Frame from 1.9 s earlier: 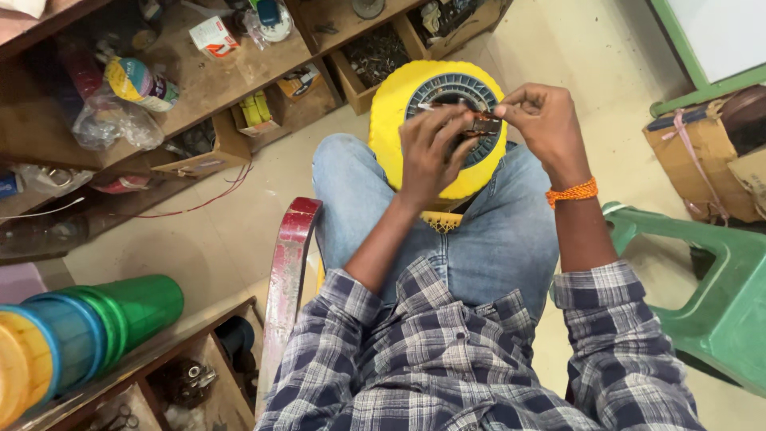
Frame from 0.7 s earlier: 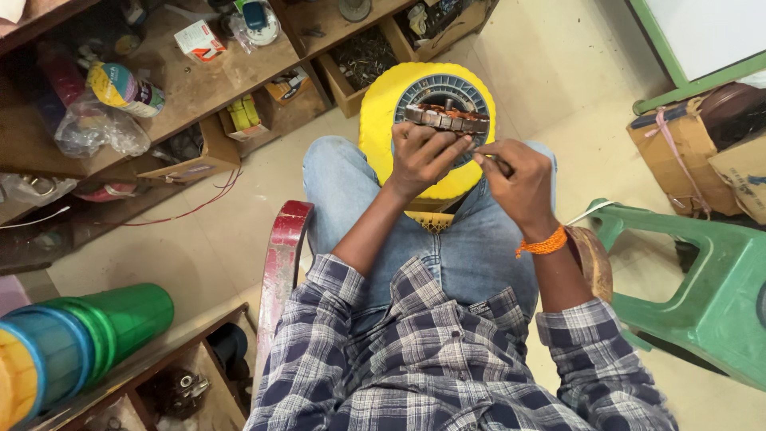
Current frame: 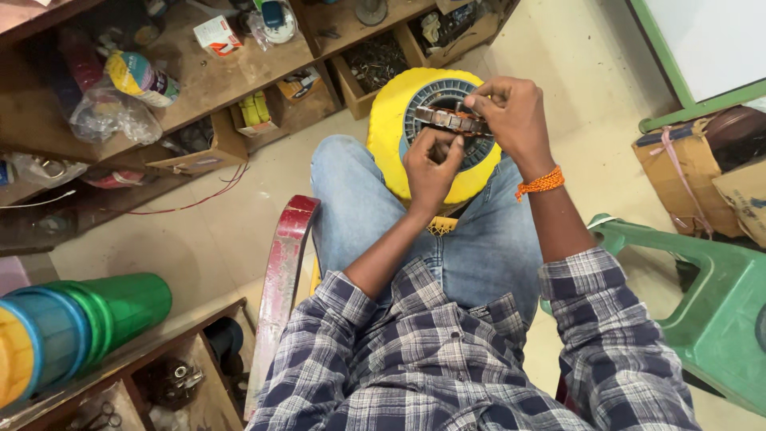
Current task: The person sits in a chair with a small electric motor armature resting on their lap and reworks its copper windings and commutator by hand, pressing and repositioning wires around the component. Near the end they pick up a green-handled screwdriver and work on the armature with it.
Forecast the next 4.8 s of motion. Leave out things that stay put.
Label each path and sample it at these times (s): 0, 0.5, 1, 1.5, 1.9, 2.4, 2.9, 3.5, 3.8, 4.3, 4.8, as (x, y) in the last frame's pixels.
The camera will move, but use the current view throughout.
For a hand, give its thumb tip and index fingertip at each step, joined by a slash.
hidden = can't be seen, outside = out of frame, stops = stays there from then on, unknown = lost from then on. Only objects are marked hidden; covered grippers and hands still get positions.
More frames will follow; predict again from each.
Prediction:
left hand: (460, 138)/(454, 142) (458, 140)/(453, 145) (483, 149)/(484, 106) (473, 153)/(481, 139) (468, 150)/(462, 148) (458, 137)/(453, 145) (480, 147)/(483, 104) (464, 158)/(470, 147) (461, 143)/(454, 145) (457, 139)/(453, 147) (479, 150)/(481, 124)
right hand: (471, 99)/(475, 99) (466, 87)/(475, 89) (504, 119)/(511, 119) (480, 155)/(482, 151) (485, 171)/(493, 167) (474, 102)/(477, 101) (497, 129)/(500, 128) (468, 167)/(475, 162) (488, 165)/(495, 160) (473, 98)/(479, 99) (499, 143)/(504, 142)

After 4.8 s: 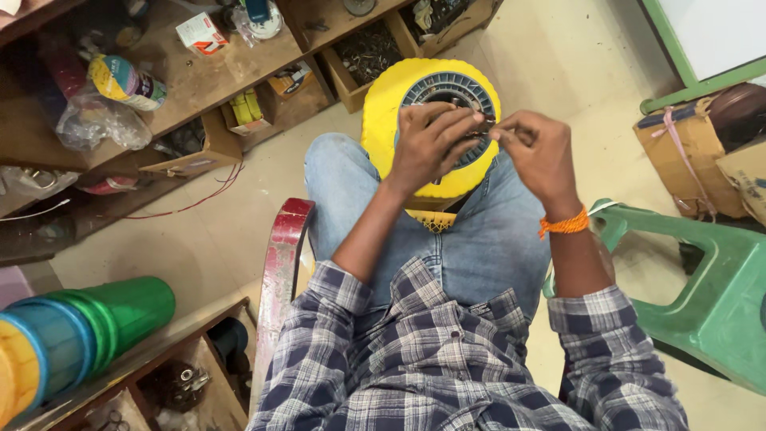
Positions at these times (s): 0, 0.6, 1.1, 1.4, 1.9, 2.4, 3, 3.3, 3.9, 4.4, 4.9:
left hand: (476, 142)/(477, 116) (464, 152)/(473, 142) (455, 133)/(449, 141) (455, 129)/(453, 135) (477, 143)/(472, 99) (464, 152)/(474, 139) (453, 130)/(447, 140) (464, 141)/(459, 130) (460, 145)/(473, 134) (454, 135)/(447, 137) (455, 133)/(450, 137)
right hand: (496, 134)/(501, 133) (477, 159)/(480, 152) (474, 102)/(478, 98) (472, 94)/(476, 90) (495, 135)/(498, 133) (473, 158)/(482, 154) (466, 96)/(472, 92) (482, 95)/(485, 94) (467, 147)/(476, 144) (478, 139)/(485, 135) (483, 91)/(488, 88)

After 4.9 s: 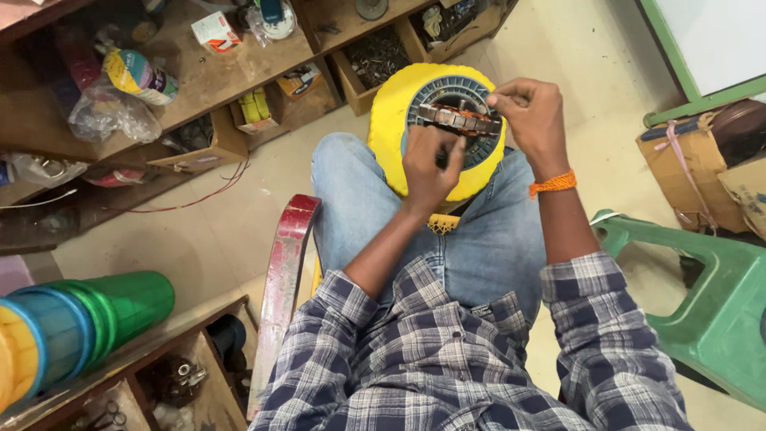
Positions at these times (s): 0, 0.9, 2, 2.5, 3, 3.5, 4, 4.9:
left hand: (461, 137)/(455, 141) (463, 153)/(477, 143) (470, 148)/(470, 138) (480, 150)/(483, 109) (467, 151)/(476, 141) (461, 139)/(454, 144) (464, 139)/(459, 142) (467, 152)/(479, 145)
right hand: (489, 97)/(494, 94) (472, 162)/(476, 159) (497, 98)/(502, 98) (496, 152)/(497, 149) (471, 158)/(478, 154) (481, 123)/(489, 120) (485, 102)/(489, 102) (484, 158)/(488, 150)

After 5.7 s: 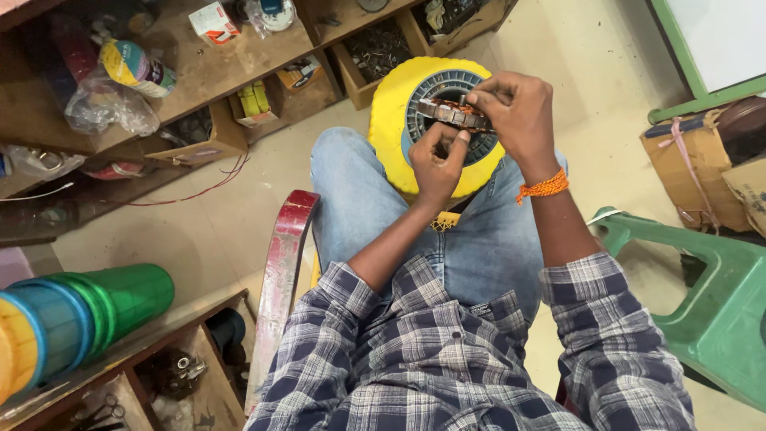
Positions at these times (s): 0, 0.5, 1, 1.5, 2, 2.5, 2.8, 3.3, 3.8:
left hand: (463, 133)/(458, 143) (482, 142)/(483, 108) (472, 143)/(485, 131) (475, 144)/(467, 146) (461, 133)/(457, 142) (466, 133)/(465, 135) (464, 135)/(461, 140) (464, 140)/(461, 136) (476, 146)/(471, 139)
right hand: (477, 95)/(479, 93) (506, 117)/(508, 118) (480, 149)/(487, 141) (489, 160)/(496, 155) (476, 95)/(481, 91) (499, 123)/(504, 122) (487, 139)/(496, 135) (488, 150)/(488, 141) (497, 163)/(503, 157)

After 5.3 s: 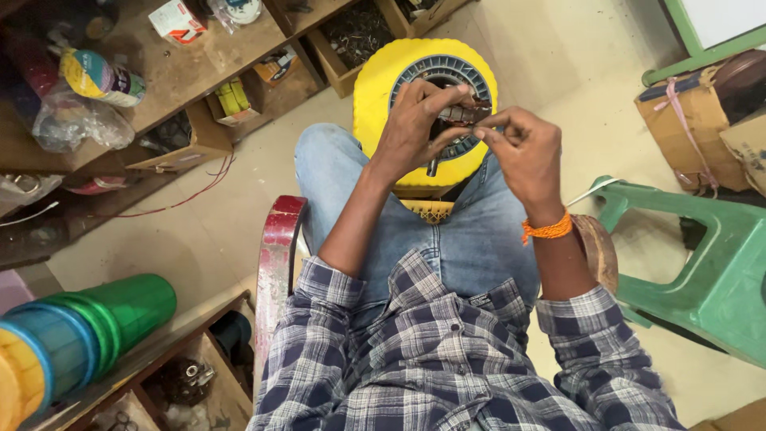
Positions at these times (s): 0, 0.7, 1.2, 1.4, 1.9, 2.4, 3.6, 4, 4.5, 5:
left hand: (469, 134)/(465, 87) (460, 131)/(469, 123) (452, 117)/(445, 127) (455, 114)/(450, 123) (475, 128)/(471, 82) (462, 134)/(471, 124) (479, 126)/(476, 89) (471, 129)/(471, 100) (462, 135)/(474, 124) (455, 118)/(450, 124)
right hand: (479, 131)/(485, 130) (463, 153)/(468, 148) (469, 90)/(475, 85) (470, 69)/(475, 66) (499, 100)/(503, 99) (469, 138)/(477, 134) (496, 80)/(499, 78) (493, 137)/(495, 132) (479, 141)/(487, 139) (477, 91)/(482, 87)

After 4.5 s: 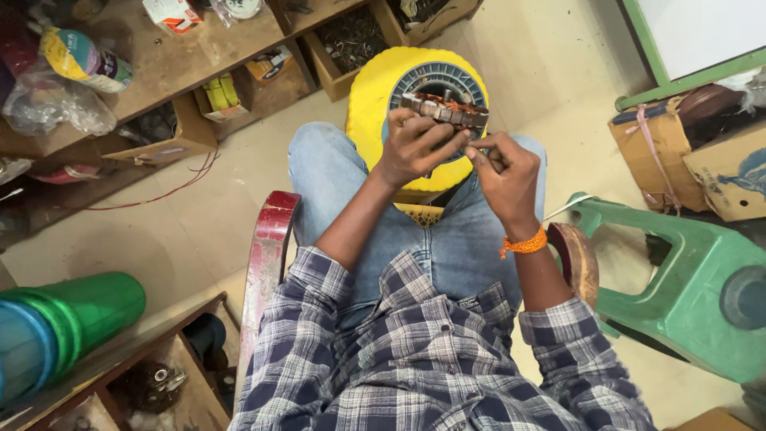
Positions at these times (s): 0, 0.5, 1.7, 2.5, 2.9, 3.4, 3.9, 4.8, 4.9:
left hand: (454, 143)/(466, 133) (448, 126)/(442, 131) (455, 146)/(462, 137) (448, 124)/(441, 130) (448, 123)/(440, 129) (460, 136)/(457, 88) (446, 144)/(461, 134) (446, 128)/(442, 125) (463, 134)/(460, 111)
right hand: (470, 150)/(477, 149) (470, 101)/(476, 98) (464, 149)/(471, 146) (457, 87)/(462, 89) (456, 82)/(461, 83) (475, 133)/(483, 129) (459, 152)/(467, 147) (464, 86)/(468, 83) (473, 92)/(478, 89)

